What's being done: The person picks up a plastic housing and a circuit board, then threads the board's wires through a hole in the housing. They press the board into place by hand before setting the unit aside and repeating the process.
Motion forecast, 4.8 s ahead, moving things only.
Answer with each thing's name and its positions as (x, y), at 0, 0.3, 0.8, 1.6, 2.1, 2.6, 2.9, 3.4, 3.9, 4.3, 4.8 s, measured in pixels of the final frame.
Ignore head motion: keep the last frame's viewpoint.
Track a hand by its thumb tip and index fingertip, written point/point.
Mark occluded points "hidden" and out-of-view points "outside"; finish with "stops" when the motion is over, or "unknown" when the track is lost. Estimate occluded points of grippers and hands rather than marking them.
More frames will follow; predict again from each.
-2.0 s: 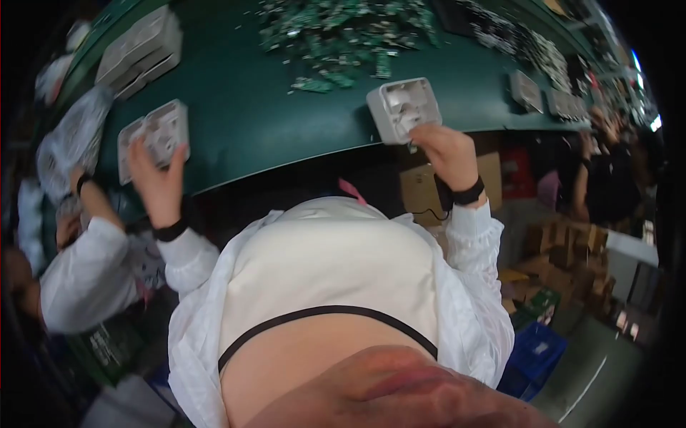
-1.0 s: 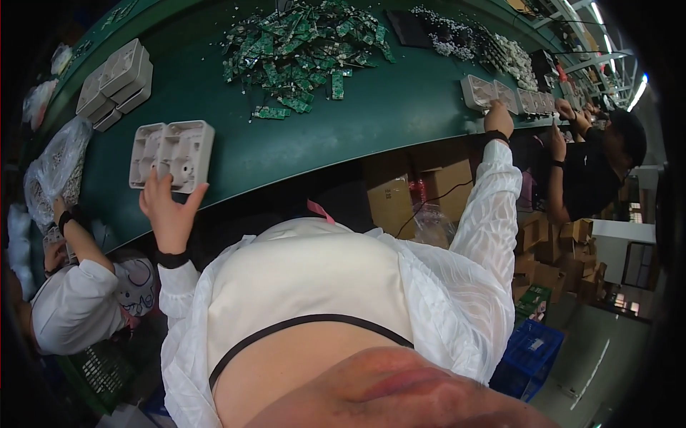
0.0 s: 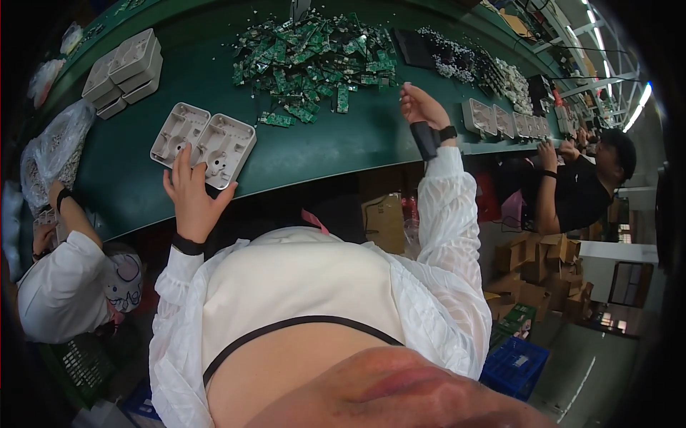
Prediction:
white plastic housing: (224, 151) (239, 143) (276, 153) (281, 159) (279, 160) (278, 161) (275, 160) (278, 162) (273, 162) (275, 160) (395, 121)
small green wired circuit board: (390, 82) (388, 82) (396, 135) (328, 158) (319, 156) (313, 154) (305, 154) (287, 189) (283, 194) (283, 197) (399, 152)
left hand: (229, 185)/(204, 166) (238, 179)/(216, 155) (267, 189)/(255, 156) (277, 194)/(253, 140) (276, 194)/(253, 141) (272, 194)/(251, 140) (269, 193)/(247, 140) (271, 197)/(252, 142) (270, 198)/(248, 142) (274, 198)/(249, 144) (185, 163)/(152, 137)
right hand: (406, 86)/(402, 83) (418, 80)/(417, 73) (376, 134)/(377, 127) (289, 170)/(285, 164) (281, 173)/(281, 166) (318, 148)/(321, 135) (308, 161)/(308, 144) (296, 197)/(294, 189) (292, 199)/(291, 194) (288, 191)/(283, 185) (403, 150)/(399, 146)

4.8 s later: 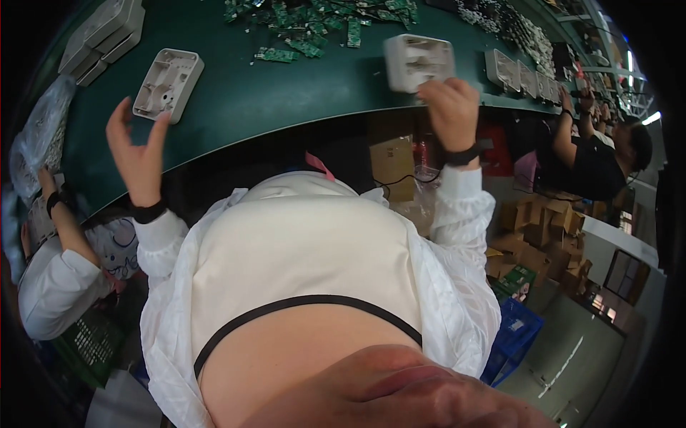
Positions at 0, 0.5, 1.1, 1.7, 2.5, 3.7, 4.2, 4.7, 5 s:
white plastic housing: (420, 63) (477, 61) stops
white plastic housing: (168, 85) (167, 85) (207, 97) (248, 116) (251, 119) (260, 123) (261, 124) (263, 125) (257, 118)
small green wired circuit board: (422, 97) (449, 91) (476, 87) stops
small green wired circuit board: hidden hidden (398, 7) (434, 52) (320, 148) (310, 181) (304, 182) (282, 173) (287, 145)
left hand: (171, 117)/(133, 95) (175, 114)/(127, 94) (207, 139)/(154, 96) (242, 156)/(206, 97) (249, 157)/(214, 100) (258, 165)/(229, 103) (256, 167)/(233, 105) (256, 166)/(231, 105) (256, 160)/(224, 97)
right hand: (427, 96)/(424, 91) (479, 79)/(480, 75) (410, 20)/(404, 23) (428, 50)/(428, 45) (279, 137)/(273, 134) (271, 139)/(272, 133) (269, 140)/(268, 134) (274, 147)/(265, 135) (290, 146)/(303, 113)

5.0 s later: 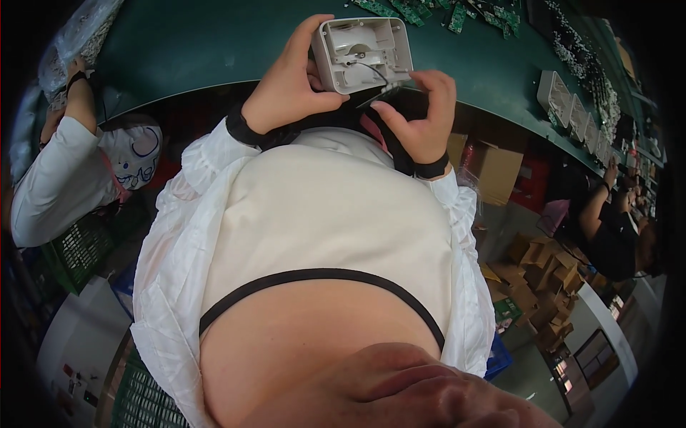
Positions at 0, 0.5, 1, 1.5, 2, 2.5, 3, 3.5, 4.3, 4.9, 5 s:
white plastic housing: (363, 56) (369, 55) (363, 60) (373, 60) (381, 58) (401, 59) (590, 110) (588, 106) (585, 120) (612, 120) (612, 120)
small green wired circuit board: (384, 94) (392, 83) (365, 99) (368, 107) (366, 105) (371, 108) (497, 95) (517, 99) (546, 132) hidden hidden
left hand: (343, 97)/(332, 21) (342, 95)/(331, 19) (343, 101)/(330, 27) (347, 102)/(338, 26) (346, 100)/(335, 26) (356, 101)/(346, 24) (316, 56)/outside (257, 30)/outside (264, 32)/(247, 3) (268, 33)/(250, 4) (273, 36)/(257, 5)
right hand: (385, 97)/(415, 70) (387, 95)/(402, 73) (372, 109)/(371, 93) (383, 114)/(377, 102) (376, 109)/(377, 96) (382, 109)/(378, 100) (501, 100)/(497, 92) (522, 104)/(519, 95) (555, 129)/(553, 121) (532, 24)/(541, 34) (516, 13)/(533, 25)

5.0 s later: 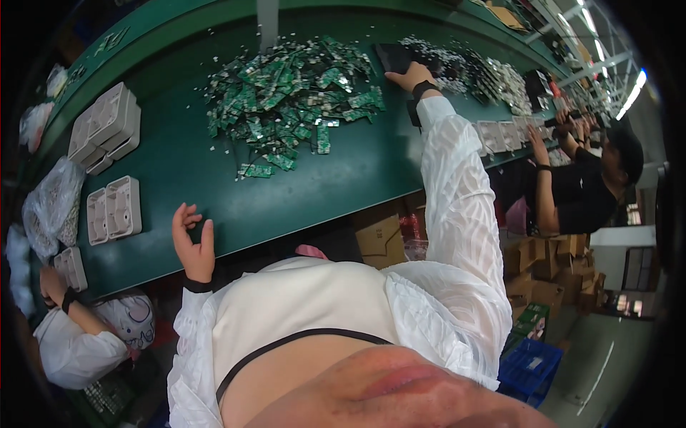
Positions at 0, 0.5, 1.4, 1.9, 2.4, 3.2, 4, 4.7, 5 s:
black slotted block: (393, 59) (407, 50) (310, 188) (307, 208) (308, 204) (304, 209) (306, 207) (312, 200) (316, 196)
green circuit board panel with wires: hidden hidden hidden (483, 75) (483, 77) (480, 76) (489, 71) (495, 67) (523, 72)
left hand: (206, 222)/(185, 202) (221, 222)/(206, 198) (293, 234)/(290, 194) (279, 243)/(281, 223) (281, 238)/(284, 219) (272, 235)/(277, 221) (274, 235)/(279, 220) (285, 237)/(285, 214) (290, 237)/(290, 209)
right hand: (387, 75)/(408, 73) (403, 64)/(429, 66) (459, 78)/(463, 77) (483, 70)/(496, 79) (488, 80)/(495, 86) (480, 84)/(490, 79) (496, 67)/(503, 65) (520, 75)/(520, 76) (537, 97)/(536, 96)

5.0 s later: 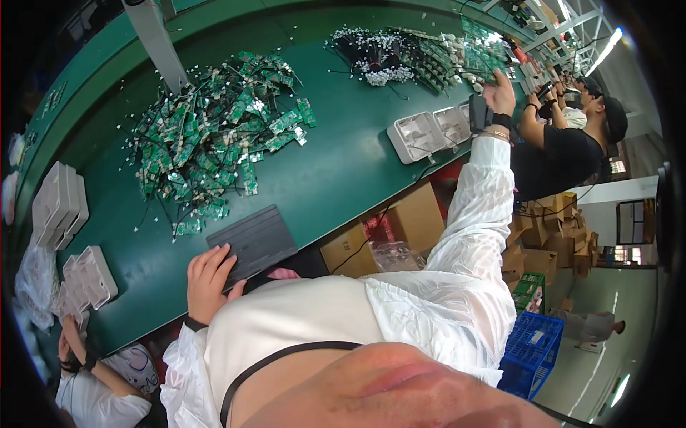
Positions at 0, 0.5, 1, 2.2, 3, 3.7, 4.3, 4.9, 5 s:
black slotted block: (252, 243) (248, 247) (242, 253) (247, 263) (217, 287) (217, 287) (217, 287) (239, 251) (241, 250)
green circuit board panel with wires: (485, 47) (466, 113) (259, 251) (320, 208) (263, 269) (265, 288) (255, 256) (239, 249) (233, 249)
left hand: (240, 283)/(232, 258) (241, 272)/(233, 250) (242, 279)/(231, 258) (247, 286)/(232, 260) (246, 293)/(249, 285) (252, 302)/(255, 291) (228, 308)/(209, 285) (251, 299)/(246, 280) (249, 297)/(244, 279)
right hand: (505, 74)/(503, 72) (512, 114)/(509, 97) (267, 250)/(257, 238) (330, 185)/(329, 169) (290, 252)/(269, 225) (263, 287)/(242, 270) (269, 237)/(254, 230) (247, 235)/(237, 231) (242, 238)/(231, 232)

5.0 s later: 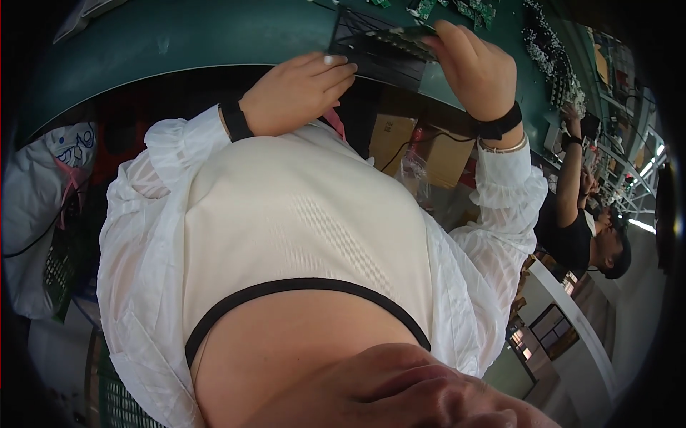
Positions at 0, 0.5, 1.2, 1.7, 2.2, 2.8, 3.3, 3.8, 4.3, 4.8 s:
black slotted block: (378, 49) (380, 49) (383, 48) (381, 52) (381, 52) (381, 52) (381, 52) (380, 54) (393, 56) (389, 22)
green circuit board panel with wires: (407, 41) (413, 27) (435, 20) (474, 24) outside outside outside hidden hidden hidden
left hand: (330, 97)/(348, 76) (329, 87)/(339, 77) (344, 83)/(347, 70) (450, 33)/(443, 13) (472, 1)/outside outside outside (368, 78)/(385, 38) (367, 80)/(387, 33) (368, 52)/(367, 14)
right hand: (428, 41)/(436, 29) (426, 15)/outside outside (512, 3)/(510, 3) outside outside outside (482, 54)/(476, 54) (413, 77)/(416, 61) (396, 43)/(421, 27)

